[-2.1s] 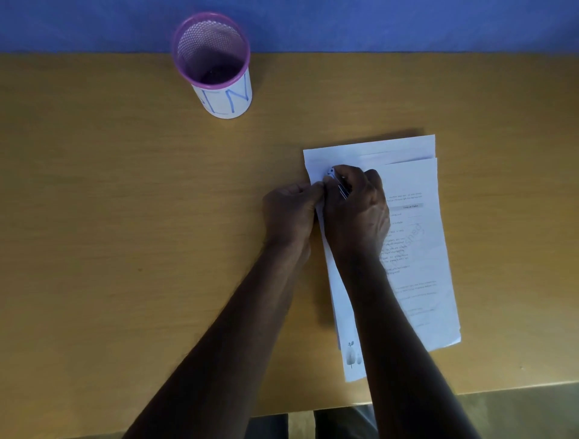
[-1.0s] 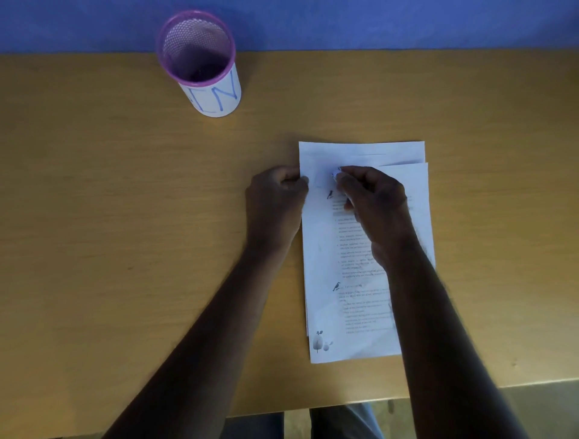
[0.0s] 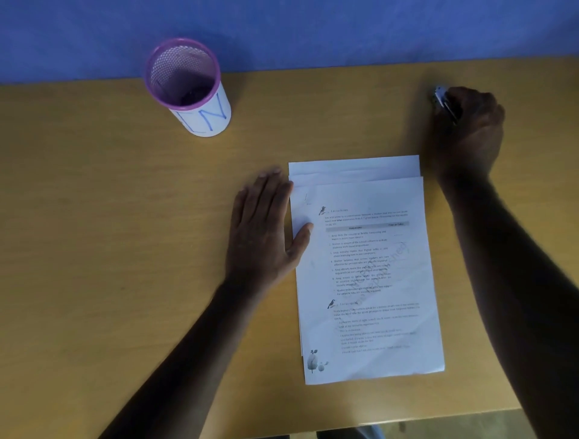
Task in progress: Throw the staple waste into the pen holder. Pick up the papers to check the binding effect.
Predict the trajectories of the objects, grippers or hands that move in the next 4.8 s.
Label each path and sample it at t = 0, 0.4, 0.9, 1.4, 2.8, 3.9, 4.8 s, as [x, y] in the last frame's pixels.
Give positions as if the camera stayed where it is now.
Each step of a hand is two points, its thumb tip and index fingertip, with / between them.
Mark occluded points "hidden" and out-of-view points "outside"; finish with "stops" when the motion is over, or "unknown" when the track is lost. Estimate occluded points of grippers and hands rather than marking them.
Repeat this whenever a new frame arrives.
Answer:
left hand: [302, 219]/[281, 183] [303, 218]/[281, 182] [303, 218]/[281, 182] [302, 219]/[282, 182] [214, 141]/[165, 117] [257, 180]/[224, 153] [332, 236]/[311, 196]
right hand: [446, 107]/[451, 94] [348, 181]/[342, 177] [311, 200]/[309, 193] [313, 197]/[309, 202] [234, 70]/[231, 60] [307, 113]/[304, 103] [393, 228]/[405, 236]

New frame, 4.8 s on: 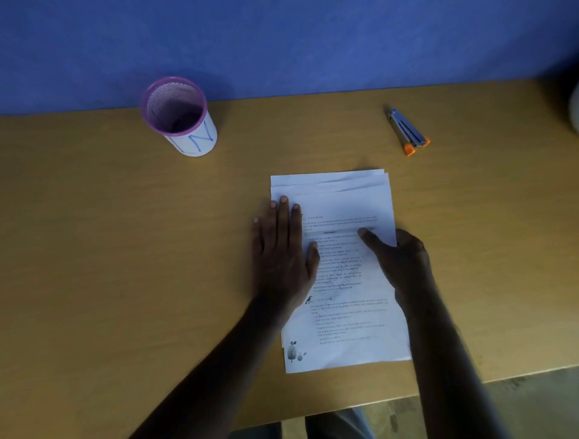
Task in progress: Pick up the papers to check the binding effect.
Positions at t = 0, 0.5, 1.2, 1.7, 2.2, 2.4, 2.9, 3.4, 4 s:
stack of printed white papers: [340, 269] [340, 268] [342, 247] [406, 44] [365, 132] [353, 137] [319, 136] [349, 110] [334, 178]
left hand: [310, 241]/[290, 206] [311, 242]/[291, 207] [294, 197]/[275, 175] outside/[281, 1] [286, 95]/[297, 57] [282, 114]/[294, 84] [236, 115]/[243, 92] [238, 138]/[235, 106] [250, 193]/[251, 175]
right hand: [361, 232]/[374, 238] [359, 235]/[379, 236] [393, 228]/[394, 212] [496, 99]/[531, 38] [434, 138]/[446, 102] [413, 155]/[421, 122] [388, 204]/[394, 195] [482, 164]/[485, 132] [416, 193]/[412, 182]

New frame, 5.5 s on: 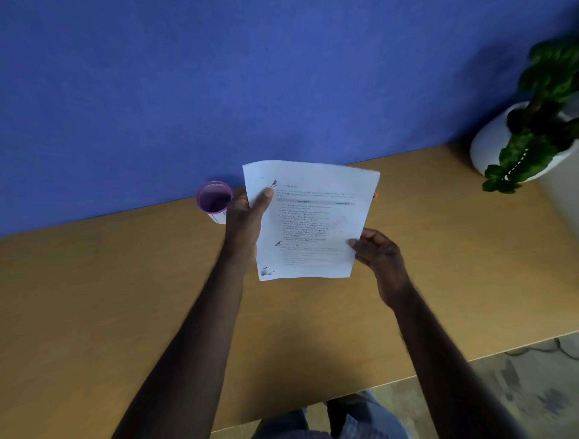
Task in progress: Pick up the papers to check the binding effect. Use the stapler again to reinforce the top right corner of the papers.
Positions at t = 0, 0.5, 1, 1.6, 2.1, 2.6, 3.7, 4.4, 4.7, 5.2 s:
stack of printed white papers: [308, 223] [311, 217] [305, 233] [299, 248] [299, 247] [305, 245] [299, 255] [300, 254] [306, 251] [300, 253]
small metal stapler with orange tips: [375, 194] [375, 194] [375, 194] [361, 175] [357, 175] [353, 161] [316, 196] [315, 194] [325, 186] [351, 175]
left hand: [271, 192]/[276, 190] [273, 201]/[278, 191] [266, 193]/[272, 204] [274, 206]/[275, 216] [274, 207]/[270, 219] [282, 203]/[285, 215] [294, 206]/[295, 213] [296, 209]/[298, 210] [288, 223]/[292, 224] [275, 229]/[280, 231]
right hand: [350, 241]/[349, 234] [352, 222]/[348, 206] [344, 232]/[342, 223] [361, 206]/[373, 194] [363, 204]/[373, 193] [367, 158]/[357, 167] [301, 211]/[309, 192] [302, 203]/[311, 191] [306, 191]/[313, 186] [352, 185]/[348, 188]

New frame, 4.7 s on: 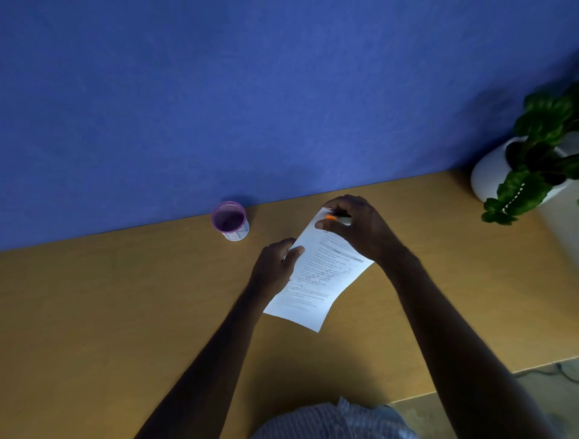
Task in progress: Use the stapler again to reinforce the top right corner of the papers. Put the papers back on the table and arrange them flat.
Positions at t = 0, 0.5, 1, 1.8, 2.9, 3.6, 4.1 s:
stack of printed white papers: [317, 273] [310, 273] [308, 268] [308, 258] [302, 256] stops
small metal stapler with orange tips: [338, 218] [359, 203] [355, 197] stops
left hand: [300, 247]/[303, 247] [286, 249]/[290, 251] [283, 248]/[286, 256] [279, 246]/[283, 246] [268, 264]/[268, 263] [276, 273]/[266, 253] [282, 275]/[270, 254]
right hand: [319, 219]/[325, 214] [359, 210]/[356, 212] [361, 202]/[359, 194] [347, 250]/[343, 250] [337, 263]/[340, 240] [333, 267]/[335, 244] [332, 262]/[337, 244]

